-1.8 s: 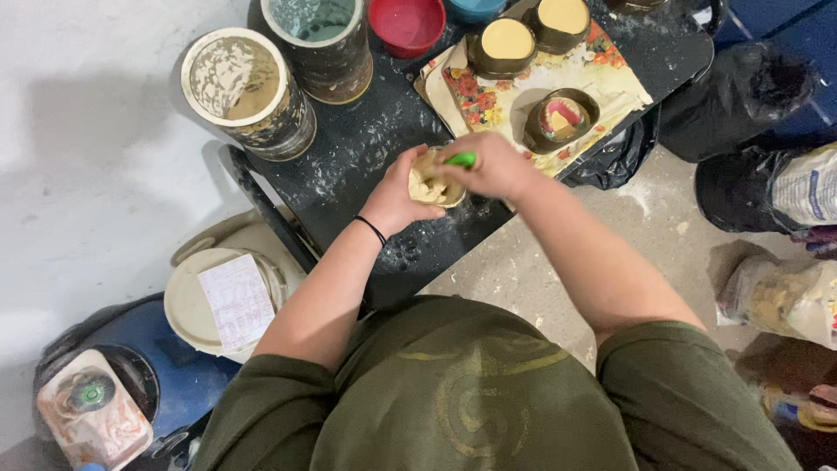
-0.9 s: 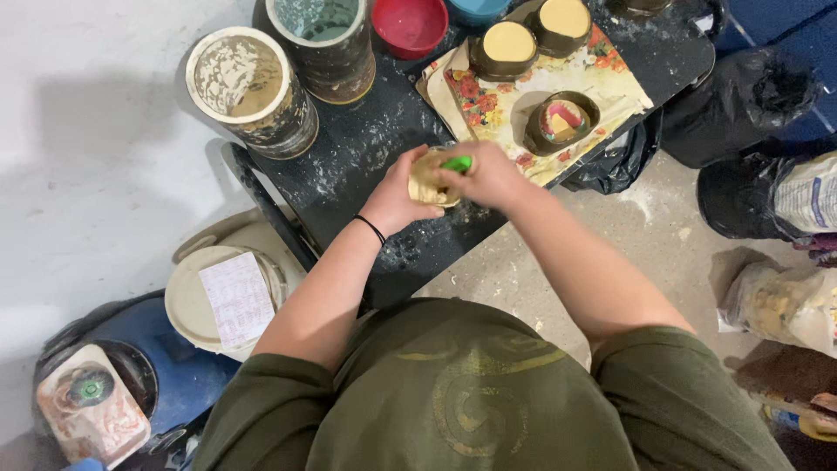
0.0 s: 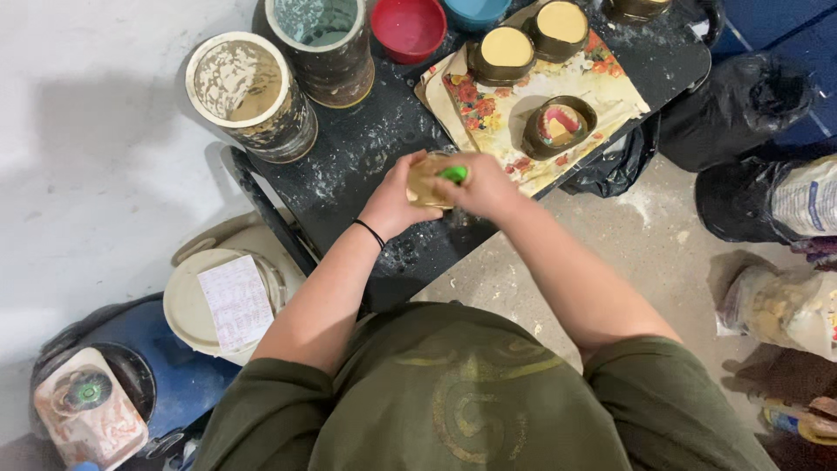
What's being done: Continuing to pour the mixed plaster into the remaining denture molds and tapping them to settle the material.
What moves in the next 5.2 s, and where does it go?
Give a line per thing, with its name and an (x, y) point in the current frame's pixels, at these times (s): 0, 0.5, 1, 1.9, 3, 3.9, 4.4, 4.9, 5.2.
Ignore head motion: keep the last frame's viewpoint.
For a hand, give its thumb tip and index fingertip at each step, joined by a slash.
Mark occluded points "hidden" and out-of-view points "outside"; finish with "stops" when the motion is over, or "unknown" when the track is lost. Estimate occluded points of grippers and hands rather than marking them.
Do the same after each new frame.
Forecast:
green spatula: (445, 177) (453, 169) (464, 194) stops
red bowl: (408, 26) (408, 26) (408, 26) (484, 109) (475, 141) (474, 143) (479, 138) (416, 34) (407, 24)
left hand: (443, 214)/(423, 153) (442, 209)/(425, 153) (434, 226)/(401, 153) (416, 227)/(402, 185) (409, 228)/(402, 186) (410, 229)/(403, 186) (409, 229)/(401, 186) (410, 232)/(401, 189) (414, 225)/(393, 176)
right hand: (430, 185)/(428, 178) (441, 176)/(438, 166) (457, 97)/(442, 65) (495, 156)/(508, 141) (492, 174)/(506, 166) (490, 174)/(504, 168) (496, 173)/(507, 162) (428, 67)/(435, 71) (417, 60)/(426, 36)

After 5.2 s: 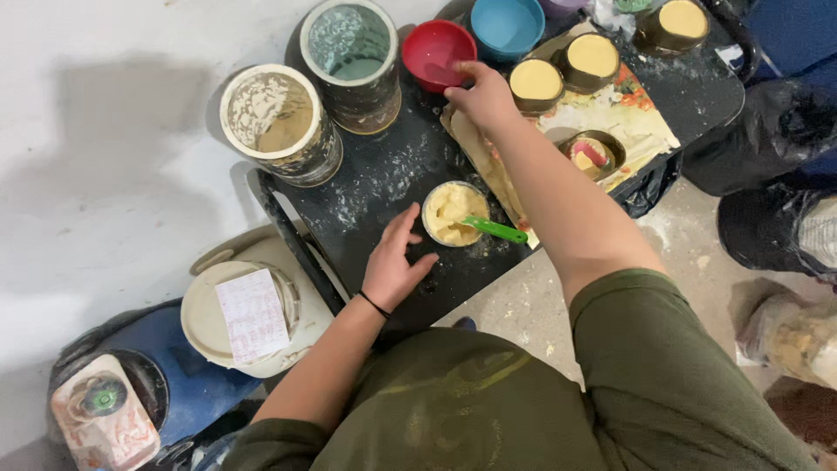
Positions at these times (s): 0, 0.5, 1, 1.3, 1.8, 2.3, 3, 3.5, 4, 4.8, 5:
small plaster mixing bowl: (455, 215) (461, 214) (459, 214) (457, 213) (458, 212) (472, 198) (506, 206) (491, 190) (499, 194) (516, 206) (515, 200)
green spatula: (487, 226) (489, 234) (494, 223) (474, 213) (504, 210) (483, 199) (523, 175) (514, 195) hidden hidden hidden
left hand: (436, 255)/(417, 205) (469, 253)/(447, 178) (467, 251)/(444, 180) (469, 252)/(445, 183) (459, 247)/(429, 175) (425, 164)/(468, 164) (487, 179)/(510, 166) (470, 158)/(484, 152) (476, 166)/(494, 171) (489, 177)/(512, 177) (490, 173)/(505, 174)
right hand: (446, 91)/(456, 66) (482, 244)/(475, 225) (484, 233)/(481, 224) (460, 226)/(459, 222) (501, 204)/(498, 200) (492, 199)/(507, 203) (556, 164)/(554, 167) (540, 204)/(550, 213) (537, 203)/(551, 212) (584, 183)/(584, 203) (560, 206)/(573, 226)

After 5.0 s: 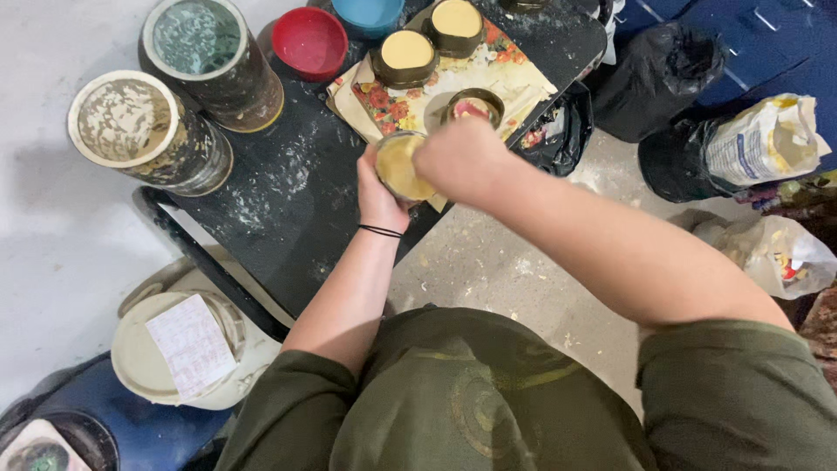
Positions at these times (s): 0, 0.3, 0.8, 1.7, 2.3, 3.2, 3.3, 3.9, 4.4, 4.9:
small plaster mixing bowl: (407, 166) (413, 169) (412, 164) (419, 151) (419, 149) (418, 142) (418, 138) (426, 126) (423, 126) (445, 137)
green spatula: hidden hidden (438, 157) hidden hidden (448, 131) (454, 131) (502, 116) (508, 121) (460, 109)
left hand: (371, 142)/(392, 143) (379, 144)/(397, 144) (378, 138)/(397, 140) (386, 121)/(407, 123) (388, 117)/(406, 121) (383, 108)/(405, 117) (381, 103)/(406, 114) (391, 96)/(411, 95) (388, 95)/(405, 95) (427, 116)/(434, 102)
right hand: (437, 159)/(451, 175) (448, 158)/(456, 182) (464, 152)/(476, 166) (469, 150)/(482, 164) (477, 145)/(477, 163) (459, 131)/(468, 139) (469, 135)/(467, 122) (531, 127)/(524, 111) (528, 125)/(525, 138) (501, 96)/(467, 96)

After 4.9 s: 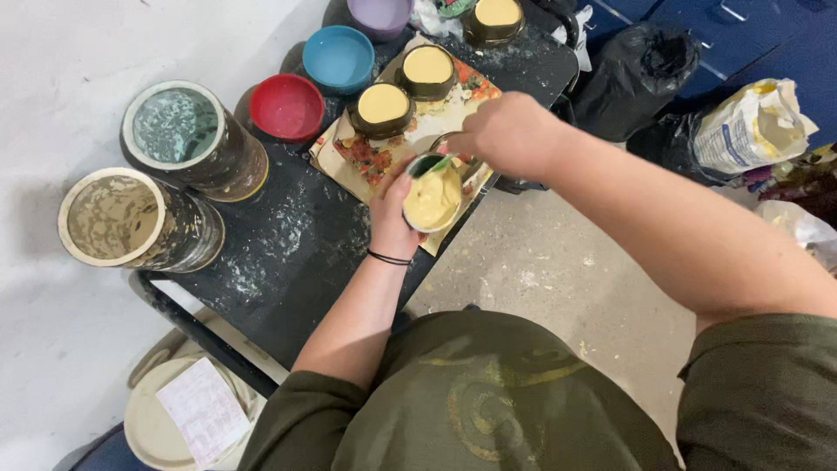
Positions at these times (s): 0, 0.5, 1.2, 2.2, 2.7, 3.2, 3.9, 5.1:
small plaster mixing bowl: (430, 192) (428, 177) (436, 183) (429, 171) (429, 174) (427, 173) (431, 174) (434, 177)
green spatula: (442, 162) (462, 165) (447, 163) (444, 176) (443, 183) (442, 184) hidden (480, 190)
left hand: (410, 177)/(416, 158) (397, 159)/(397, 161) (395, 169)/(418, 159) (395, 154)/(415, 148) stops
right hand: (481, 146)/(447, 148) (480, 171)/(490, 175) (470, 154)/(481, 167) (463, 171)/(470, 186) (464, 175)/(471, 193) (468, 173)/(472, 191) (470, 169)/(491, 172) (497, 191)/(496, 198)

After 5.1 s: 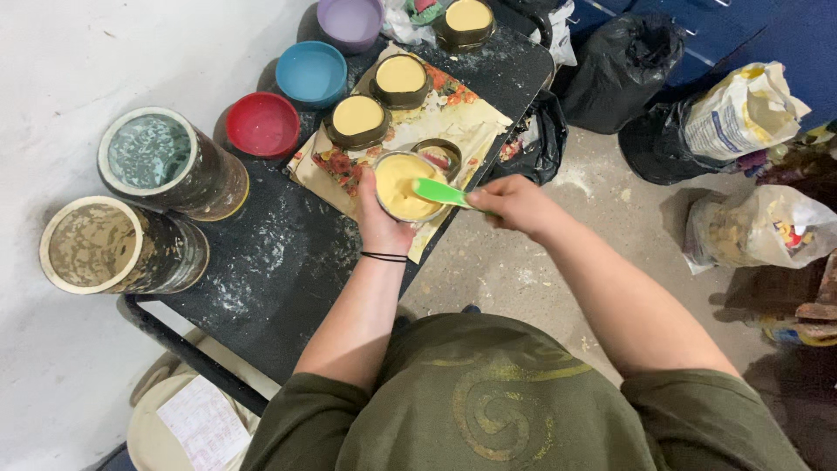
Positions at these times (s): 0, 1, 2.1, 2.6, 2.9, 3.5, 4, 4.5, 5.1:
small plaster mixing bowl: (409, 187) (433, 196) (412, 184) (405, 181) (409, 182) (381, 178) (394, 166) (370, 168) (399, 155)
green spatula: (455, 198) (425, 164) (424, 168) (439, 190) (425, 176) (416, 190) (431, 162) (455, 161) (428, 143)
left hand: (373, 166)/(387, 158) (403, 165)/(414, 163) (372, 170)/(392, 160) (371, 164)/(377, 154) (374, 165)/(392, 159) (349, 157)/(362, 153) (351, 154)/(374, 147) (319, 164)/(339, 155) (366, 141)/(369, 129)
right hand: (472, 198)/(472, 205) (437, 146)/(428, 144) (443, 160)/(438, 159) (448, 188)/(474, 194) (447, 170)/(444, 168) (420, 196)/(440, 195) (450, 167)/(448, 172) (473, 165)/(469, 154) (442, 142)/(440, 137)

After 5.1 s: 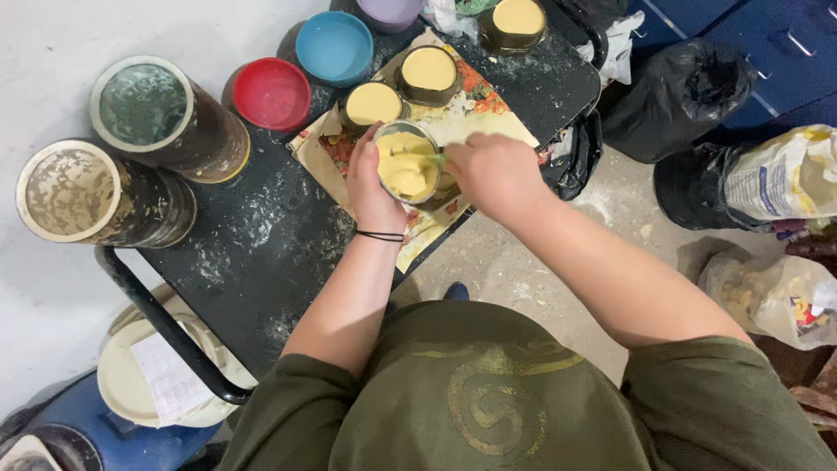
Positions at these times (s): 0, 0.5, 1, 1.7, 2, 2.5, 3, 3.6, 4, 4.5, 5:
small plaster mixing bowl: (404, 162) (400, 150) (376, 153) (406, 161) (405, 157) (397, 153) (359, 151) (381, 143) (394, 148) (396, 157) (420, 165)
green spatula: (435, 158) (439, 171) (466, 167) (427, 157) (438, 150) (442, 196) (465, 169) (466, 156) (473, 154) (477, 156) (448, 140)
left hand: (370, 142)/(378, 126) (354, 136)/(374, 127) (320, 145)/(345, 136) (373, 142)/(383, 120) (384, 144)/(380, 120) (350, 133)/(372, 118) (314, 140)/(320, 124) (346, 121)/(355, 102) (364, 120)/(382, 116) (365, 123)/(383, 109) (406, 169)/(402, 120)
right hand: (450, 160)/(450, 153) (450, 179)/(448, 179) (484, 178)/(485, 167) (441, 163)/(440, 160) (455, 154)/(458, 155) (453, 198)/(447, 208) (477, 171)/(470, 165) (487, 169)/(484, 156) (505, 158)/(490, 151) (493, 161)/(491, 151) (479, 145)/(467, 132)

